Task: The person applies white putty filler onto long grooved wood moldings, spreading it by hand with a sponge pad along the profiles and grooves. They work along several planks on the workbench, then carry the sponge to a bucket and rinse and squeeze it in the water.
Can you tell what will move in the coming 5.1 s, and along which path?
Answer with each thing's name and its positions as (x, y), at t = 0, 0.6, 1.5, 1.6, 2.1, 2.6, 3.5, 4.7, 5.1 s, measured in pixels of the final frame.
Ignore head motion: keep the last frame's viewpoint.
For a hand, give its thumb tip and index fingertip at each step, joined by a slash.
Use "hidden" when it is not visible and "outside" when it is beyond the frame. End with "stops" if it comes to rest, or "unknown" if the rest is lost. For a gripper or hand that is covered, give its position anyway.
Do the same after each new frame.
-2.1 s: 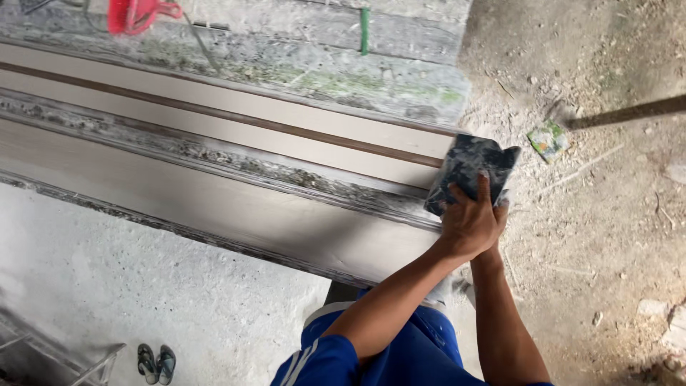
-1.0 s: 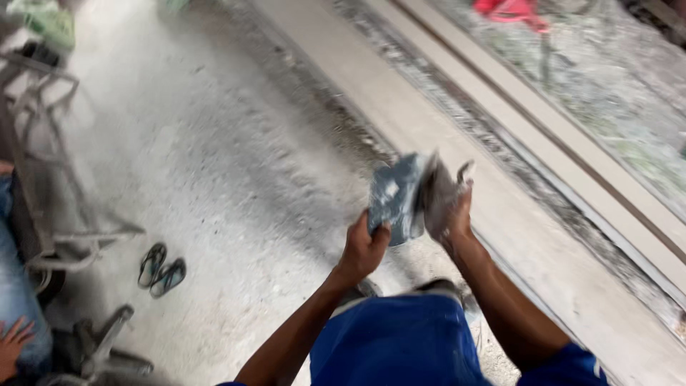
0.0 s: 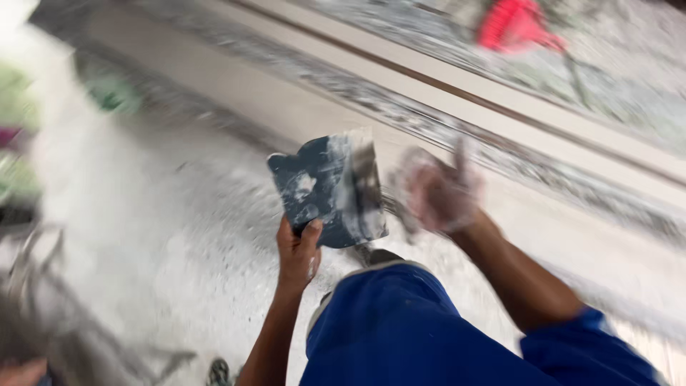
dark blue-gray flat putty scraper: (330, 191) (417, 228) (509, 202) (519, 194) (553, 282) (529, 265) (503, 246) (571, 275) (583, 276)
left hand: (315, 223)/(311, 209) (387, 247)/(391, 231) (490, 232)/(488, 204) (504, 232)/(508, 211) (522, 312)/(541, 300) (498, 285)/(519, 274) (477, 274)/(497, 255) (548, 299)/(567, 279) (528, 284)/(548, 270)
right hand: (468, 141)/(406, 170) (510, 210)/(476, 215) (620, 289)/(599, 244) (658, 319)/(666, 285) (545, 310)/(565, 280) (520, 297)/(532, 270) (494, 290)/(506, 257) (569, 318)/(572, 286) (638, 323)/(637, 288)

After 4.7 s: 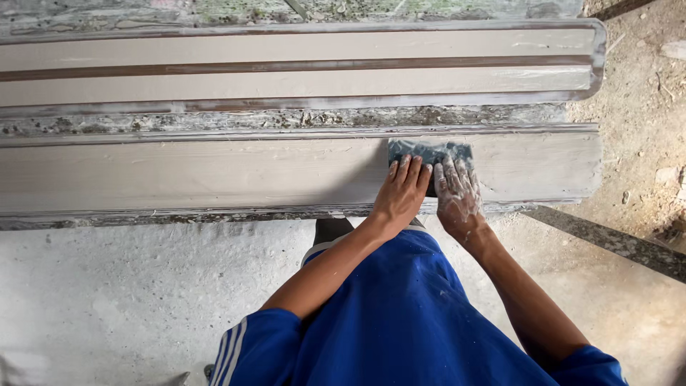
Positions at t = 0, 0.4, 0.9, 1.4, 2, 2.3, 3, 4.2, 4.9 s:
dark blue-gray flat putty scraper: (430, 160) (419, 170) (339, 169) (272, 157) (283, 136) (261, 128) (290, 142) (218, 113) (278, 119)
left hand: (416, 193)/(424, 168) (379, 202)/(389, 181) (346, 202)/(332, 184) (265, 193)/(253, 175) (269, 173)/(268, 160) (251, 172)/(248, 161) (269, 182)/(266, 176) (214, 158)/(205, 142) (266, 155)/(267, 141)
right hand: (444, 195)/(437, 167) (464, 194)/(471, 153) (408, 105)/(344, 69) (394, 166)/(328, 134) (418, 67)/(351, 25) (433, 57)/(343, 39) (409, 61)/(316, 20) (295, 106)/(292, 50) (339, 164)/(342, 152)

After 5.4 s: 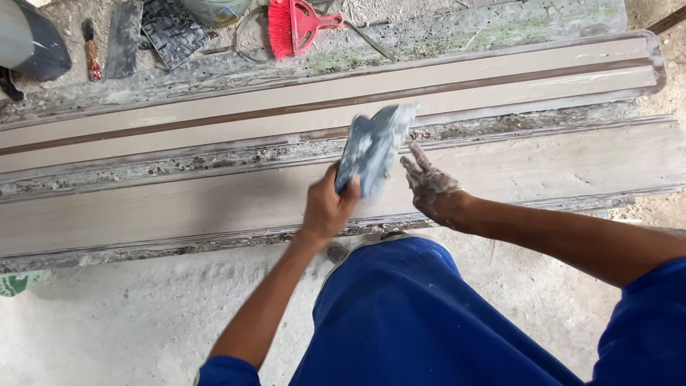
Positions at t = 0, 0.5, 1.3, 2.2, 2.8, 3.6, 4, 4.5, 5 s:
dark blue-gray flat putty scraper: (375, 148) (406, 159) (334, 131) (406, 200) (401, 188) (261, 259) (227, 255) (201, 338) (170, 329)
left hand: (358, 178)/(355, 164) (372, 178)/(376, 165) (327, 172)/(325, 159) (392, 218)/(405, 207) (392, 219)/(405, 204) (264, 285)/(260, 277) (229, 279)/(232, 275) (209, 364)/(206, 361) (179, 354)/(180, 350)
right hand: (434, 185)/(414, 171) (423, 194)/(420, 184) (514, 149)/(491, 97) (420, 209)/(415, 194) (420, 216)/(412, 192) (356, 110)/(358, 95) (277, 136)/(277, 121) (238, 101)/(243, 79) (237, 114)/(230, 99)

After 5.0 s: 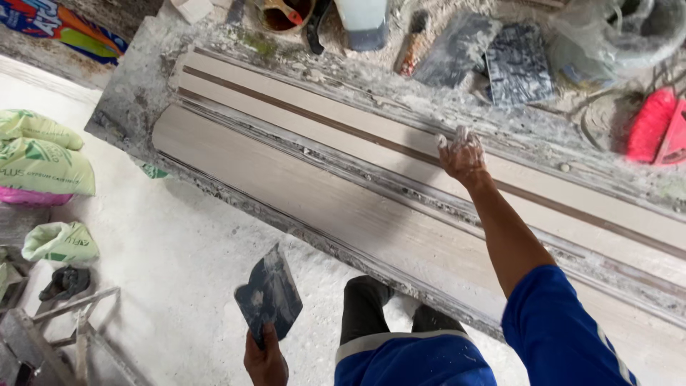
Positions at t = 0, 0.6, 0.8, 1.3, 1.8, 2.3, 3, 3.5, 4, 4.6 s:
dark blue-gray flat putty scraper: (269, 295) (306, 86) (336, 100) (338, 115) (406, 136) (395, 128) (412, 165) (525, 285) (559, 313) (567, 325)
left hand: (269, 326)/(267, 319) (281, 95)/(288, 84) (311, 103)/(321, 98) (322, 113)/(331, 109) (382, 128)/(391, 132) (370, 121)/(376, 123) (383, 169)/(392, 164) (475, 300)/(497, 283) (534, 340)/(553, 323) (551, 350)/(570, 328)
right hand: (438, 138)/(444, 122) (438, 215)/(465, 199) (433, 253)/(458, 238) (415, 257)/(441, 243) (406, 260)/(435, 250) (401, 255)/(430, 246) (393, 273)/(413, 267) (586, 375)/(657, 382) (555, 350)/(569, 321) (576, 362)/(573, 331)

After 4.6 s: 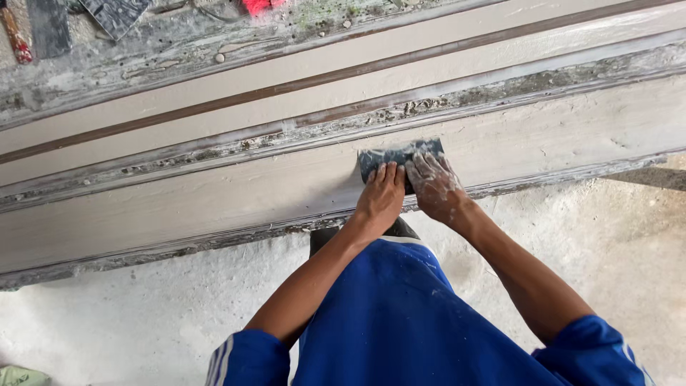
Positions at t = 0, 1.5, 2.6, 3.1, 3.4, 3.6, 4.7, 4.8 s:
dark blue-gray flat putty scraper: (401, 161) (485, 152) (514, 152) (456, 180) (384, 154) (400, 176) (204, 277) (193, 300)
left hand: (398, 189)/(402, 163) (472, 186)/(487, 156) (498, 192)/(522, 159) (445, 212)/(460, 186) (372, 192)/(386, 166) (384, 197)/(393, 179) (211, 299)/(207, 287) (200, 322)/(194, 311)
right hand: (422, 183)/(410, 162) (511, 180)/(494, 156) (540, 184)/(522, 159) (485, 208)/(471, 188) (401, 192)/(396, 161) (417, 201)/(406, 178) (239, 140)/(238, 136) (225, 140)/(232, 137)

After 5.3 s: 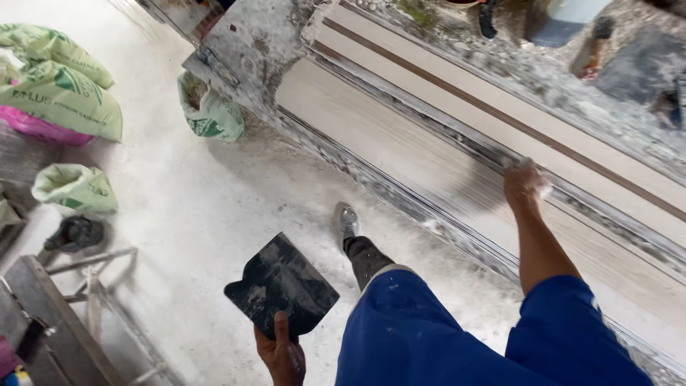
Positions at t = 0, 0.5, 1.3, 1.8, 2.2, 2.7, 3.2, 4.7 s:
dark blue-gray flat putty scraper: (282, 287) (244, 218) (223, 187) (195, 175) (197, 137) (221, 106) (273, 121) (273, 92)
left hand: (278, 314)/(265, 299) (233, 240)/(229, 229) (209, 204)/(210, 192) (180, 188)/(186, 182) (184, 147)/(187, 149) (210, 106)/(207, 95) (267, 105)/(263, 95) (280, 83)/(280, 72)
right hand: (508, 156)/(514, 169) (527, 188)/(539, 208) (481, 176)/(494, 173) (322, 158)/(323, 140) (262, 151)/(264, 140) (259, 125)/(265, 130) (291, 118)/(296, 120) (316, 78)/(320, 79)

